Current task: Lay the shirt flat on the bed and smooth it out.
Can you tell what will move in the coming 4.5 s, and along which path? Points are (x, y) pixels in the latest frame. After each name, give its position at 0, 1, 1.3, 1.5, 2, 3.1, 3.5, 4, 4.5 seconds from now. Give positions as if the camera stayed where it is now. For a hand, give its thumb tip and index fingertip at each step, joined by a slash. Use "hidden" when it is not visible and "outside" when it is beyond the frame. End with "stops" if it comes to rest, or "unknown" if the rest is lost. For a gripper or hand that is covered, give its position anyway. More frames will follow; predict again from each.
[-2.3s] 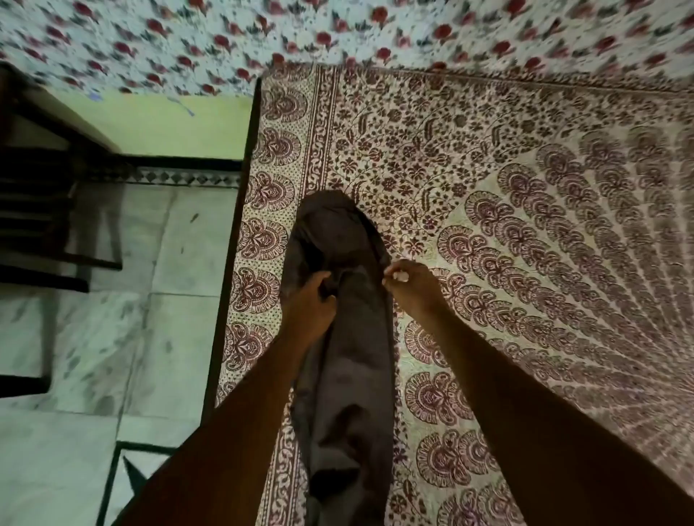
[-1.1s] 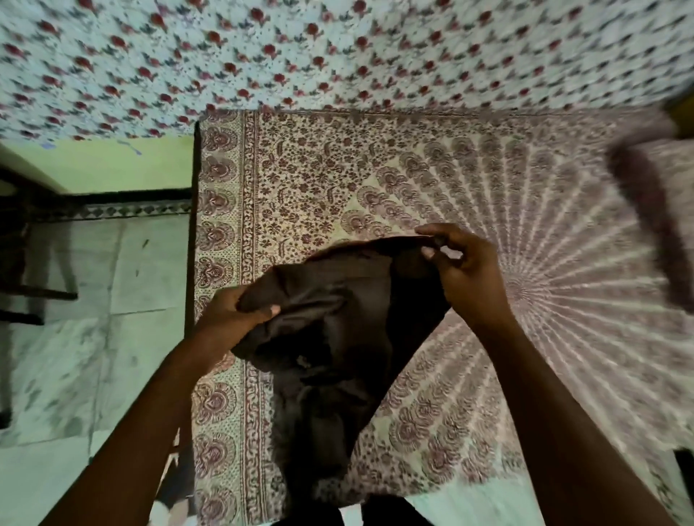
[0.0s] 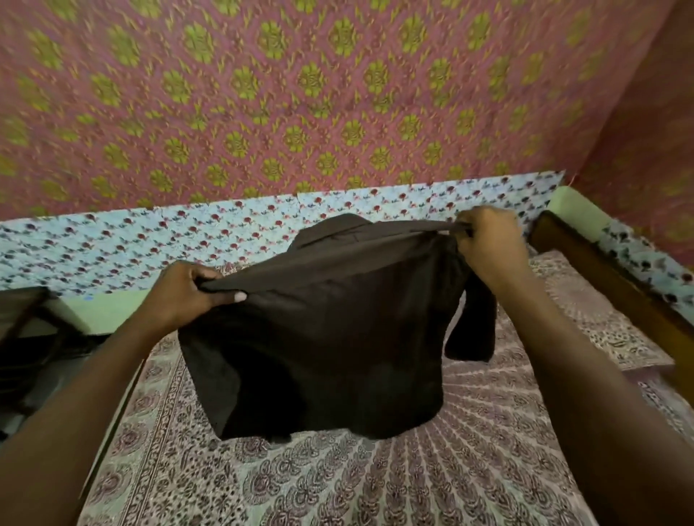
dark brown long-sleeved shirt: (336, 331) (486, 325) (500, 399) (517, 471) (521, 455) (425, 371) (421, 389) (410, 383) (392, 361)
left hand: (245, 298)/(235, 298) (334, 216)/(334, 230) (379, 380)/(375, 398) (398, 447)/(394, 464) (356, 363)/(389, 355) (361, 343)/(360, 318) (380, 355)/(375, 357) (355, 329)/(358, 317) (333, 316)/(336, 298)
right hand: (463, 231)/(460, 241) (619, 209)/(612, 215) (622, 339)/(607, 334) (644, 393)/(644, 400) (604, 322)/(591, 316) (467, 313)/(459, 305) (442, 345)/(441, 333) (415, 346)/(413, 329) (407, 306)/(408, 307)

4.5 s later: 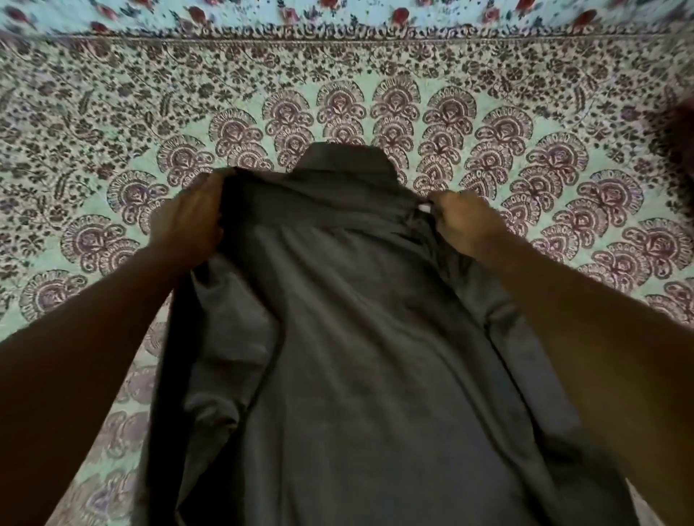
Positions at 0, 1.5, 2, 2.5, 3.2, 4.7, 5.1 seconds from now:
dark brown long-sleeved shirt: (358, 363) (351, 376) (353, 400) (363, 451) (367, 498) (362, 506) (361, 484)
left hand: (215, 223)/(228, 170) (296, 393)/(274, 345) (315, 520)/(294, 456) outside outside outside outside
right hand: (429, 210)/(432, 211) (378, 356)/(400, 310) (373, 513)/(386, 448) outside outside outside outside

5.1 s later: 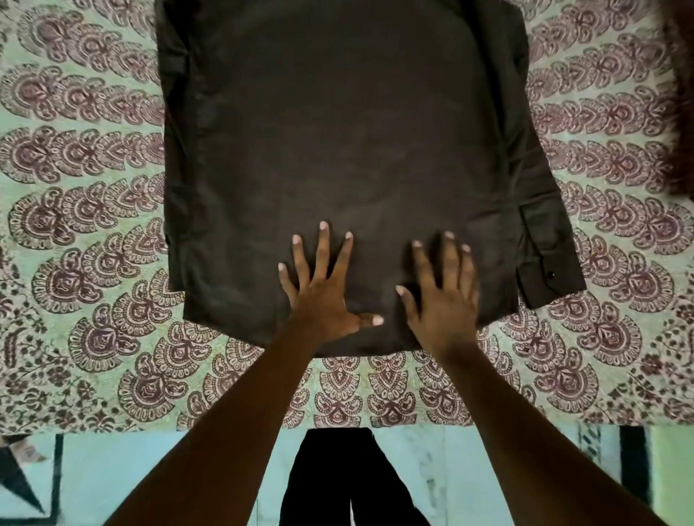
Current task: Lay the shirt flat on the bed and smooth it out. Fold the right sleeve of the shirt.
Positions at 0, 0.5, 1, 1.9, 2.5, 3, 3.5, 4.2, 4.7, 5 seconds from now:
dark brown long-sleeved shirt: (352, 157) (357, 133) (404, 106) outside outside outside (392, 60) (366, 55) (450, 20) (491, 1)
left hand: (386, 319)/(346, 231) (418, 293)/(403, 222) (498, 247)/(479, 212) outside outside outside (486, 39)/outside (485, 52)/outside (581, 47)/outside (582, 47)/(574, 0)
right hand: (402, 286)/(420, 245) (531, 255)/(555, 241) outside outside outside outside outside (528, 13)/outside (679, 8)/outside outside

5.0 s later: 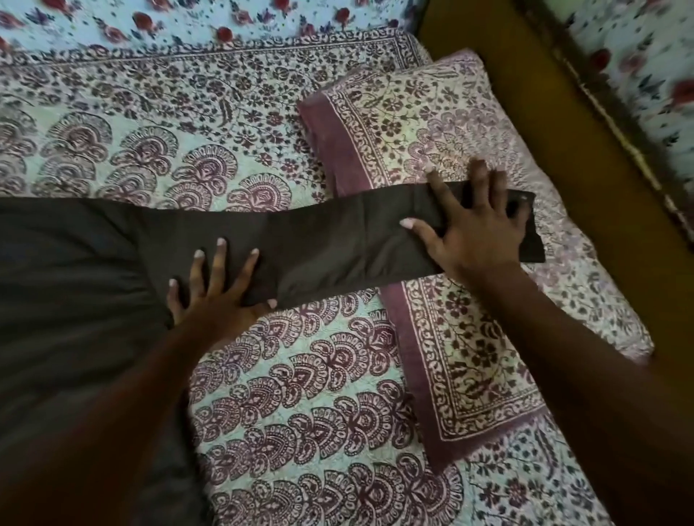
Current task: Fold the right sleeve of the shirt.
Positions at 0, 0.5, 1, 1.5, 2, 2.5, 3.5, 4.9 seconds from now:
dark brown long-sleeved shirt: (71, 358) (8, 397) outside outside outside outside outside outside
left hand: (276, 299)/(255, 252) (208, 284)/(203, 251) (122, 455)/(90, 409) outside/(129, 501) outside outside outside outside
right hand: (409, 218)/(433, 172) (292, 260)/(306, 208) (96, 335)/(99, 282) (91, 382)/(93, 322) outside/(197, 509) outside outside outside

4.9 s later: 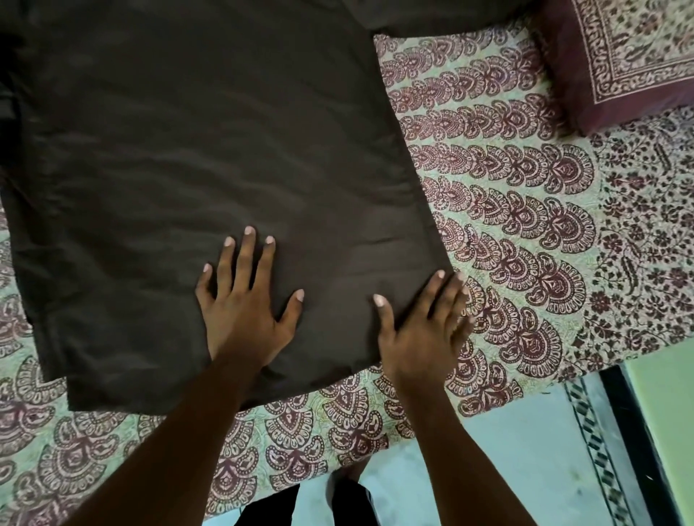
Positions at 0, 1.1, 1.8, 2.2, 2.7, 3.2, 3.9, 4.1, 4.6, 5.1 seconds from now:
dark brown long-sleeved shirt: (222, 174) (220, 181) (201, 188) (200, 165) (219, 151) (221, 146) (213, 104) (204, 91) (205, 82) (221, 104)
left hand: (295, 289)/(263, 239) (294, 381)/(272, 330) (170, 316)/(139, 269) (136, 350)/(123, 312) (182, 262)/(151, 208) (175, 125)/(138, 84) (140, 46)/(102, 6) stops
right hand: (382, 297)/(447, 278) (385, 285)/(431, 246) (226, 384)/(198, 341) (192, 338)/(178, 290) (303, 243)/(312, 200) (249, 143)/(249, 104) (270, 27)/outside (261, 2)/outside outside outside

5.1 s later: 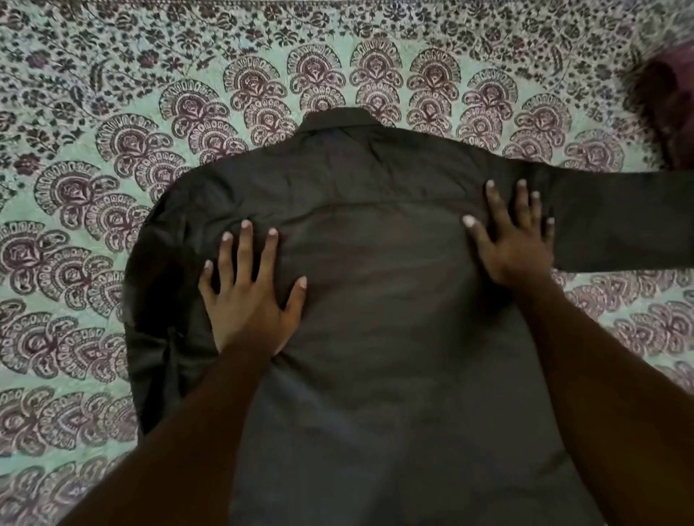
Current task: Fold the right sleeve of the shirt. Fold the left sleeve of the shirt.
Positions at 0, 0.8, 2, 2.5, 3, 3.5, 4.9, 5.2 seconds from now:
dark brown long-sleeved shirt: (369, 342) (403, 318) (475, 313) (471, 334) (383, 379) (366, 411) (395, 523) outside
left hand: (299, 279)/(268, 233) (540, 247)/(527, 199) (550, 246)/(547, 201) (555, 255)/(533, 217) (554, 487)/(524, 417) outside outside outside
right hand: (466, 223)/(489, 188) (586, 226)/(597, 191) outside outside (516, 324)/(512, 279) (499, 479)/(511, 427) outside outside

